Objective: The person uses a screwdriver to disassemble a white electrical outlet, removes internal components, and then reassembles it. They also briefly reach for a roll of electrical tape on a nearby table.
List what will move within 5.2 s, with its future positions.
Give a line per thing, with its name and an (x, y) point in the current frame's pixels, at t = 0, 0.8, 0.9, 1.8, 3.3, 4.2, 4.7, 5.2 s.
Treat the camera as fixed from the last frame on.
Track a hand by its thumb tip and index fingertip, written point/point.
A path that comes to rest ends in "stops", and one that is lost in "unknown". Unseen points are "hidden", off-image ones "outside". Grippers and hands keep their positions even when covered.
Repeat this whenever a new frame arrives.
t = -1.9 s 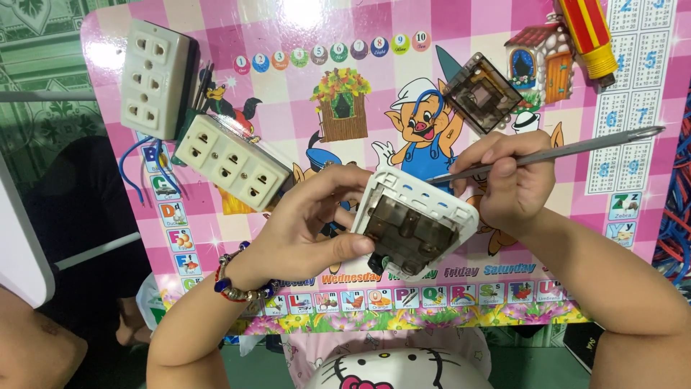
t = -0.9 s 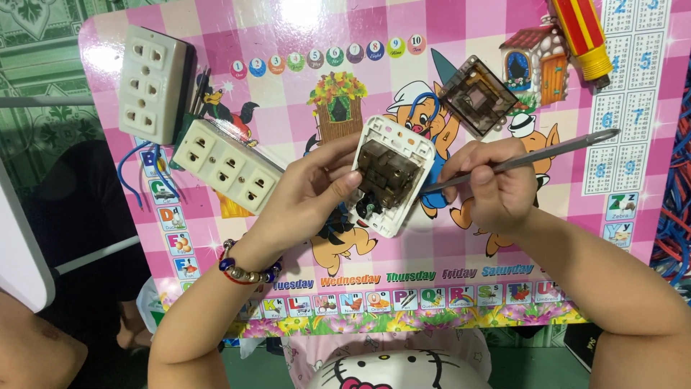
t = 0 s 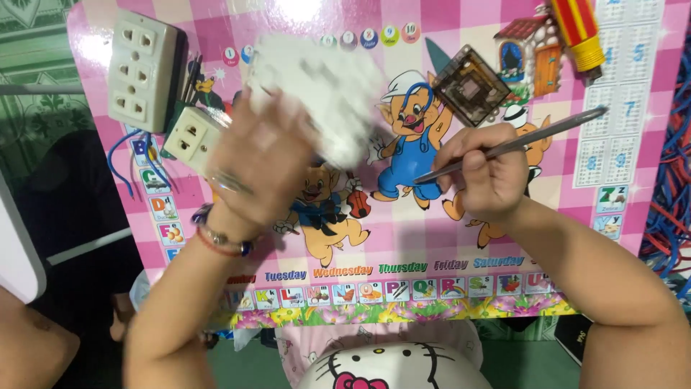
white outlet plate with brown back housing: (318, 99) (363, 140) (364, 140) (387, 162) (383, 171) (315, 161) (347, 183) (354, 227)
long metal screwdriver shaft: (510, 146) (510, 146) (512, 144) (545, 190) (471, 245) (517, 111) (511, 115) (504, 124)
left hand: (324, 131)/(323, 136) (366, 174)/(359, 179) (363, 172)/(362, 179) (389, 213)/(404, 160) (393, 225)/(384, 141) (275, 165)/(342, 134) (294, 142)/(353, 145) (314, 172)/(343, 212)
right hand: (471, 158)/(467, 152) (472, 156)/(471, 151) (475, 154)/(476, 153) (547, 199)/(522, 182) (412, 221)/(417, 215) (518, 111)/(492, 128) (505, 120)/(481, 137) (491, 132)/(471, 147)

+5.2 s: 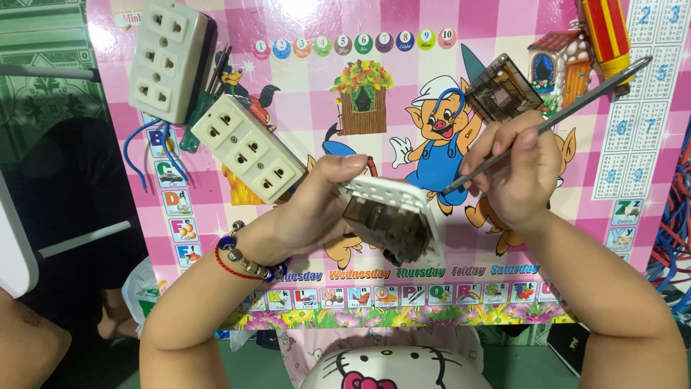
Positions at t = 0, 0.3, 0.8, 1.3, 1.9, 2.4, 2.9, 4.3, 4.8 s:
white outlet plate with brown back housing: (393, 221) (393, 242) (390, 254) (370, 151) (389, 169) (409, 164) (430, 158) (426, 172) (427, 158)
long metal screwdriver shaft: (545, 126) (544, 126) (543, 127) (543, 124) (472, 119) (461, 139) (482, 122) (556, 188) (575, 143)
left hand: (353, 163)/(382, 206) (368, 176)/(411, 240) (372, 195)/(418, 251) (406, 196)/(379, 142) (386, 202)/(386, 145) (370, 144)/(397, 159) (397, 186)/(415, 151) (398, 200)/(422, 146) (389, 183)/(412, 132)
right hand: (534, 133)/(506, 147) (533, 134)/(504, 149) (530, 135)/(504, 150) (529, 134)/(503, 148) (460, 153)/(446, 131) (435, 189)/(442, 143) (459, 175)/(459, 125) (577, 199)/(573, 178) (623, 146)/(618, 141)

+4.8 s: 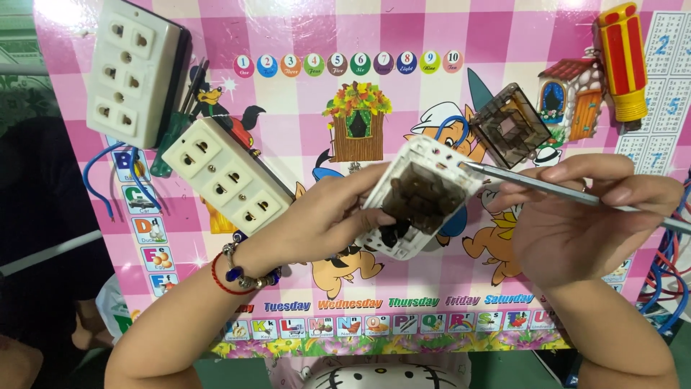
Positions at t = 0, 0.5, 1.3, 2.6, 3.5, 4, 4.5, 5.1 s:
white outlet plate with brown back housing: (421, 198) (417, 191) (397, 175) (403, 204) (402, 217) (402, 215) (405, 215) (401, 210)
long metal screwdriver shaft: (578, 196) (564, 187) (600, 222) (503, 196) (523, 222) (506, 239) (584, 221) (536, 170)
left hand: (380, 221)/(406, 169) (379, 213)/(393, 168) (379, 202)/(382, 151) (391, 228)/(384, 176) (400, 227)/(403, 182) (399, 226)/(404, 181) (403, 229)/(408, 190) (392, 216)/(394, 184)
right hand: (629, 207)/(623, 198) (579, 174)/(544, 201) (556, 225)/(534, 198) (439, 201)/(439, 199) (454, 215)/(453, 209) (442, 214)/(431, 205) (515, 212)/(502, 202) (481, 204)/(468, 215)

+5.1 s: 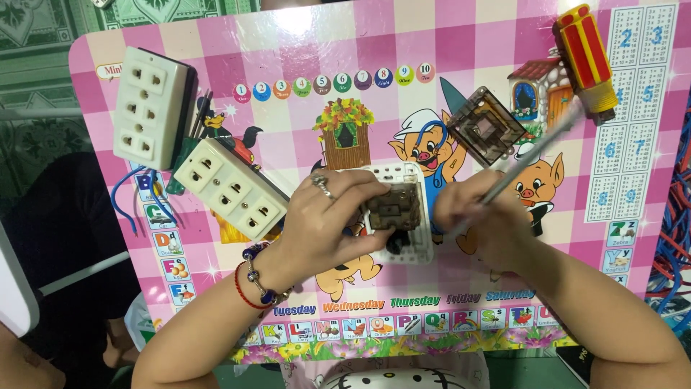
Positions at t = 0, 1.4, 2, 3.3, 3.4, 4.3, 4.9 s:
white outlet plate with brown back housing: (395, 213) (408, 228) (310, 268) (413, 264) (413, 264) (386, 212) (386, 212)
long metal screwdriver shaft: (518, 168) (414, 191) hidden (634, 90) (636, 92) (584, 114) (628, 68)
left hand: (388, 220)/(386, 189) (400, 256)/(399, 215) (345, 287)/(318, 226) (396, 297)/(418, 252) (398, 301)/(418, 252) (406, 264)/(427, 226) (447, 286)/(425, 235)
right hand: (470, 203)/(459, 215) (410, 291)/(400, 236) (464, 215)/(467, 225) (645, 80)/(602, 115) (648, 81)/(603, 113) (612, 68)/(598, 97) (647, 24)/(635, 45)

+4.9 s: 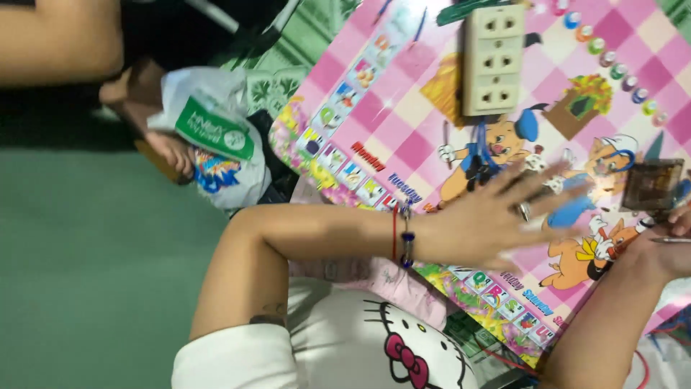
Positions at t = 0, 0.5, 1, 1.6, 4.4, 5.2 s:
long metal screwdriver shaft: (675, 240) outside outside outside hidden hidden
left hand: (513, 278)/(583, 232) (485, 275)/(522, 233) (498, 294)/(528, 247) (479, 261)/(519, 237) outside outside

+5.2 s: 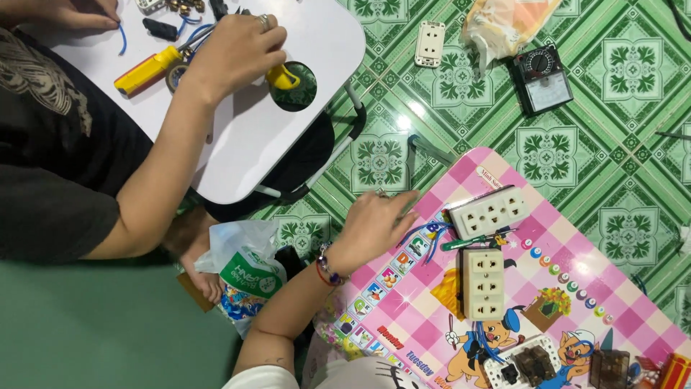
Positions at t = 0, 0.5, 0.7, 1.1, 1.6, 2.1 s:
left hand: (412, 216)/(416, 193) (452, 289)/(464, 266) outside/(491, 382) outside (540, 337)/(544, 330) (537, 350)/(537, 342)

